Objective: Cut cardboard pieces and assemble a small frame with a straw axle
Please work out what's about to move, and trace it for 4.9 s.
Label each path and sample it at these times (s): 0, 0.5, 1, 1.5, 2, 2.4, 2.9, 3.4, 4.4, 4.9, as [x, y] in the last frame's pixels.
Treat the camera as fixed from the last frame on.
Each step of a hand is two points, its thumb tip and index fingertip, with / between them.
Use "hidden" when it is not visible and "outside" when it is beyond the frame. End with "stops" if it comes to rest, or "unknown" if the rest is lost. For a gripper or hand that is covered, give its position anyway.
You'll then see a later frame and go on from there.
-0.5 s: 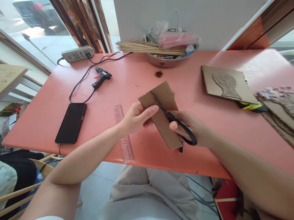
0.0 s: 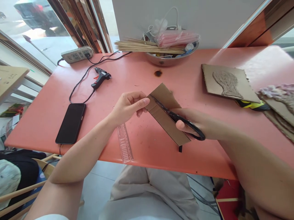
black scissors: [176, 117] [174, 115] [171, 113] [169, 118] [170, 118] [169, 119] [169, 120] [168, 120] stops
L-shaped cardboard piece: [164, 96] [140, 68] [161, 79] [165, 74] [160, 72] [156, 74] [157, 75] [157, 73] [160, 77] [162, 80]
left hand: [159, 98]/[146, 106] [138, 84]/[132, 87] [155, 97]/[144, 101] [161, 99]/[150, 101] [166, 97]/[152, 106] [166, 96]/[151, 108] [166, 98]/[150, 108] [164, 95]/[150, 107] [168, 105]/[152, 113] [166, 106]/[153, 114]

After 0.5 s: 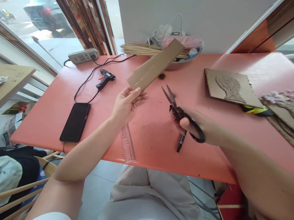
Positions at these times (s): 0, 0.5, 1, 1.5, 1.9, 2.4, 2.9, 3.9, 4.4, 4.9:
black scissors: [177, 117] [175, 115] [172, 120] [173, 120] [172, 121] [172, 122] [171, 122] [171, 122] [169, 121] [173, 120]
L-shaped cardboard piece: [145, 71] [165, 82] [169, 77] [165, 75] [161, 77] [162, 78] [162, 76] [165, 80] stops
left hand: [142, 86]/[136, 89] [158, 99]/[148, 102] [165, 101]/[154, 103] [170, 100]/[155, 108] [171, 98]/[154, 110] [170, 100]/[154, 110] [169, 97]/[154, 109] [173, 107]/[156, 115] [170, 108]/[156, 116] [170, 106]/[156, 114]

